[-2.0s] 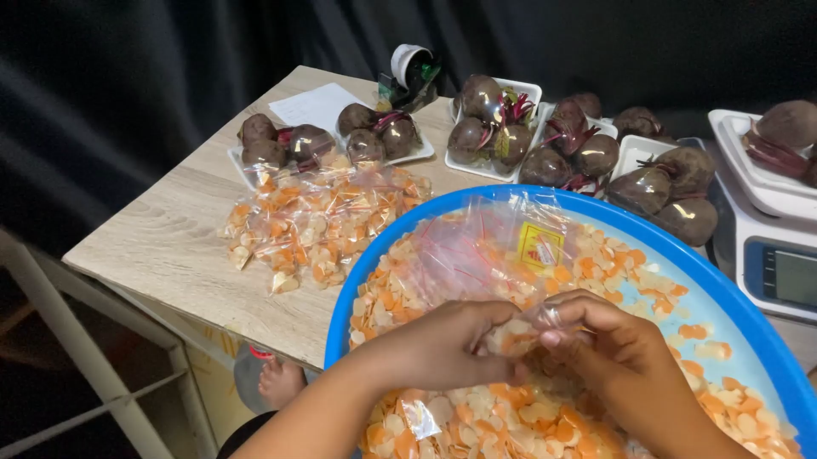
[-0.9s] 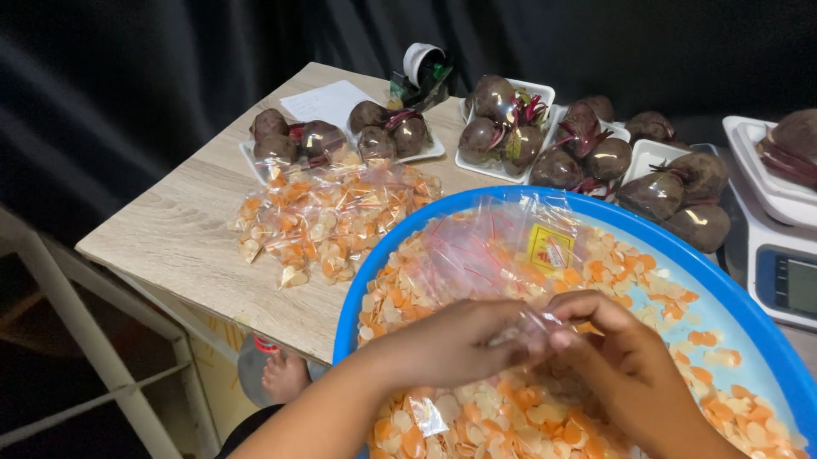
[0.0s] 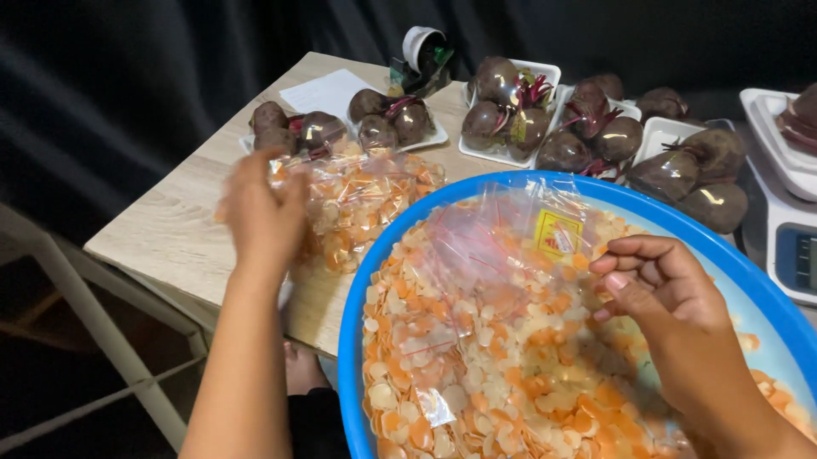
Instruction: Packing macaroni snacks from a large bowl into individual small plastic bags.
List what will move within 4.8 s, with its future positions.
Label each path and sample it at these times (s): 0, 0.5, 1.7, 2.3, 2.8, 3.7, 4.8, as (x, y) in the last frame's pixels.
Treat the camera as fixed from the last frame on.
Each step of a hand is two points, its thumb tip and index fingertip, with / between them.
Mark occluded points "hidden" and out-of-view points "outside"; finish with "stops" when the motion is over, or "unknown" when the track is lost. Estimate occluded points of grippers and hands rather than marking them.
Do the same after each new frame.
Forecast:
small clear zip bag: (431, 372) (451, 360) (547, 348) (544, 348) (544, 351) (548, 356) (554, 347)
left hand: (300, 172)/(285, 152) (446, 336)/(453, 331) (544, 330)/(541, 327) (546, 322)/(545, 324) (549, 326)/(550, 329) (544, 336)/(535, 331) (560, 377)/(582, 313)
right hand: (612, 279)/(612, 251) (609, 286)/(610, 257) (564, 326)/(553, 309) (565, 324)/(550, 330) (556, 336)/(558, 342) (549, 341)/(557, 349) (551, 348)/(556, 325)

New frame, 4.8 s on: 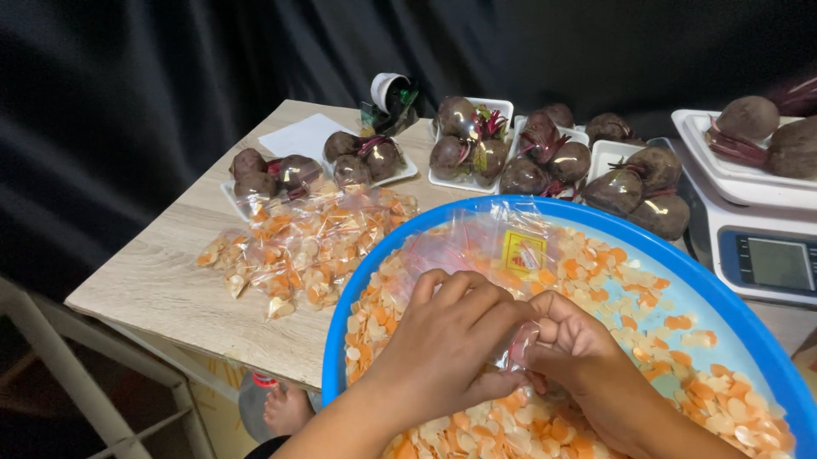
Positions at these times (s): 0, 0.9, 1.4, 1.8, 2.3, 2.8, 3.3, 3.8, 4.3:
small clear zip bag: (514, 349) (512, 345) (509, 342) (504, 335) (508, 343) (474, 310) (478, 304) (518, 357) (513, 368)
handful of orange and white macaroni snacks: hidden hidden hidden hidden hidden hidden (506, 401) (567, 326) (556, 335)
left hand: (520, 376)/(531, 313) (525, 353)/(513, 316) (538, 384)/(517, 312) (533, 381)/(518, 292) (517, 357)/(510, 310) (513, 329)/(484, 265) (512, 329)/(486, 272) (544, 393)/(508, 344) (531, 407)/(498, 360)
right hand: (515, 352)/(518, 330) (517, 345)/(526, 316) (526, 341)/(529, 314) (530, 341)/(538, 310) (518, 341)/(528, 312) (505, 453)/(492, 353) (505, 412)/(491, 414) (579, 283)/(567, 284) (573, 288)/(570, 297)

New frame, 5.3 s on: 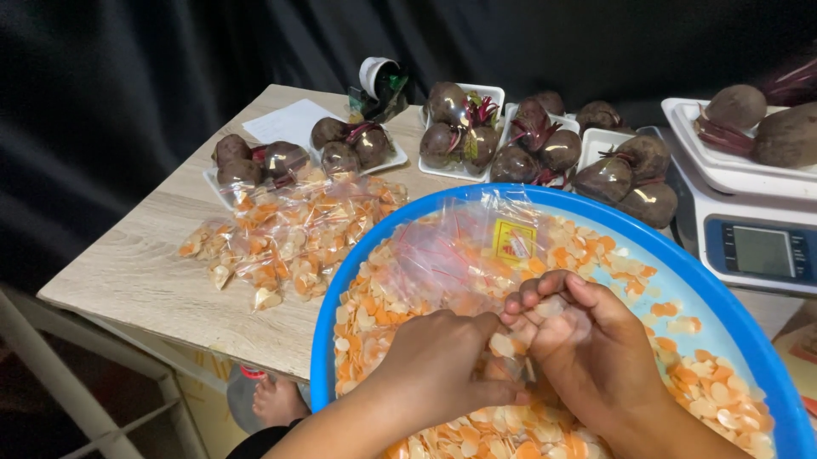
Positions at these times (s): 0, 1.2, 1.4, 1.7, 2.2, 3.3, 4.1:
small clear zip bag: (504, 362) (495, 344) (499, 345) (497, 357) (488, 348) (483, 337) (470, 315)
left hand: (530, 399)/(499, 336) (522, 374)/(524, 334) (521, 372)/(520, 304) (502, 359)/(512, 320) (510, 378)/(510, 315) (491, 328)/(512, 309) (478, 302)/(492, 276)
right hand: (571, 281)/(545, 295) (518, 341)/(507, 344) (520, 327)/(515, 338) (522, 329)/(510, 332) (518, 358)/(503, 364) (510, 348)/(499, 326) (541, 420)/(503, 433)

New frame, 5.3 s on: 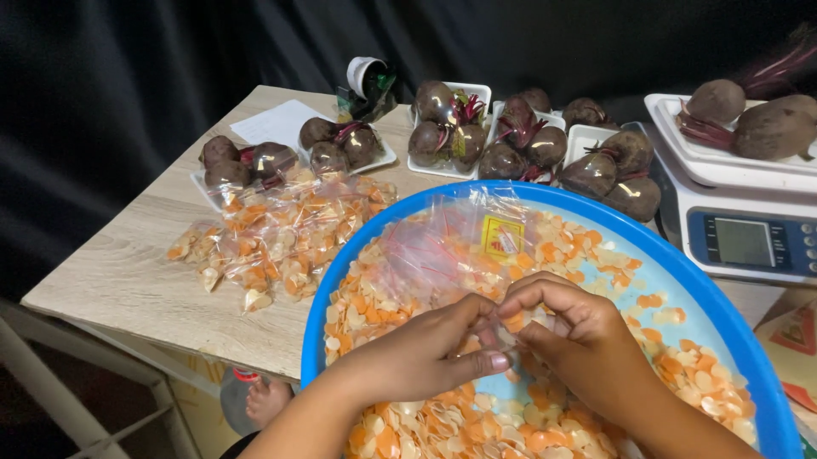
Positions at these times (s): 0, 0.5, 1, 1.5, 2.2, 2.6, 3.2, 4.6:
small clear zip bag: (492, 340) (490, 338) (486, 335) (489, 335) (488, 336) (486, 337) (476, 316) (484, 331)
left hand: (503, 360)/(502, 339) (501, 359)/(505, 330) (500, 357)/(502, 325) (502, 357)/(498, 327) (500, 357)/(497, 333) (499, 359)/(500, 329) (493, 331)/(488, 302) (498, 356)/(498, 316)
right hand: (523, 328)/(501, 318) (530, 332)/(503, 318) (533, 332)/(507, 317) (530, 328)/(514, 314) (525, 325)/(510, 309) (534, 320)/(513, 314) (534, 303)/(529, 288) (522, 311)/(502, 309)

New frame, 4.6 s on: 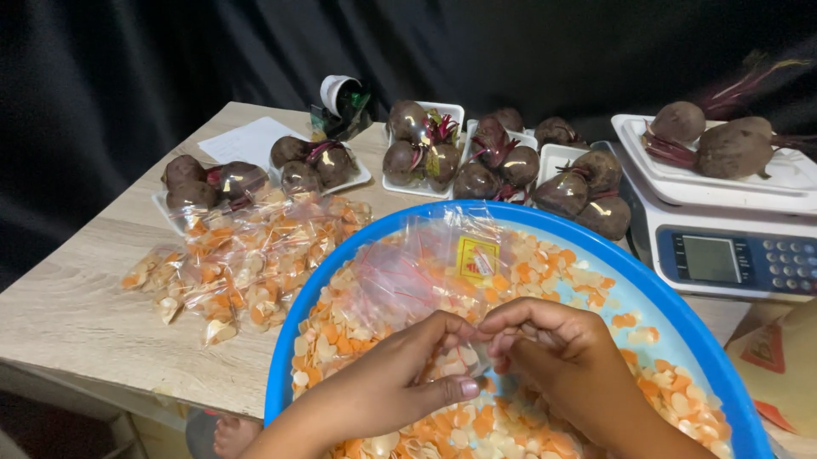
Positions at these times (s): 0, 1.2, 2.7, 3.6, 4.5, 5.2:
small clear zip bag: (460, 361) (446, 392) (265, 238) (271, 251) hidden hidden
small empty clear zip bag: hidden hidden (419, 341) (434, 330) (451, 352) (453, 341)
left hand: (474, 388)/(475, 343) (458, 364)/(480, 376) (242, 207)/(268, 183) (396, 388)/(399, 333) (440, 346)/(453, 309) (444, 334)/(460, 320)
right hand: (499, 337)/(478, 335) (476, 364)/(457, 331) (539, 274)/(533, 259) (476, 339)/(467, 322) (473, 349)/(466, 352) (467, 350)/(470, 355)

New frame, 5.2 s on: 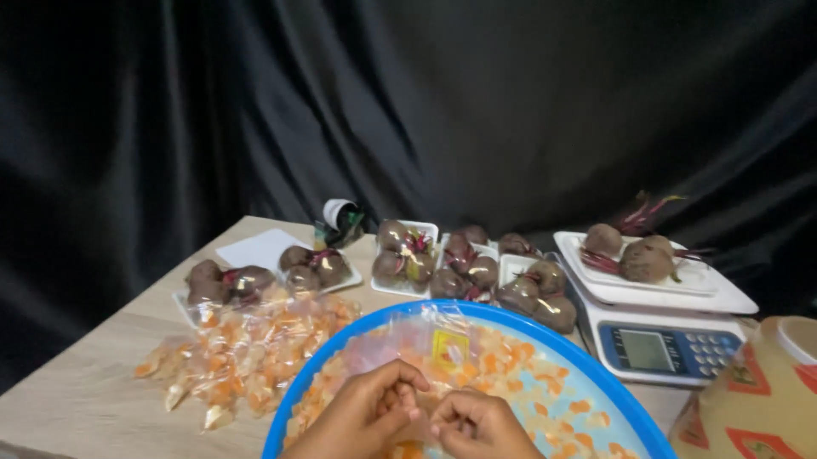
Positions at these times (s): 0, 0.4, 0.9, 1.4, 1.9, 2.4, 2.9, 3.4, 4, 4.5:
small empty clear zip bag: (425, 416) (417, 435) (418, 428) (425, 439) (430, 440) (419, 429) (410, 423) (397, 408) stops
left hand: (416, 404)/(428, 392) (417, 414)/(425, 404) (414, 406)/(422, 392) (416, 425)/(429, 415) (421, 432)/(429, 425) (415, 429)/(418, 417) (409, 422)/(405, 412) (385, 439)/(385, 418) (375, 439)/(384, 436) (377, 427)/(393, 416)
right hand: (439, 427)/(441, 431) (431, 429)/(424, 436) (434, 428)/(433, 438) (441, 429)/(442, 439) (434, 439)/(445, 445) (418, 441)/(420, 434) (426, 437)/(430, 437) (427, 433)/(443, 428) (421, 441)/(417, 428) (420, 435)/(417, 432)

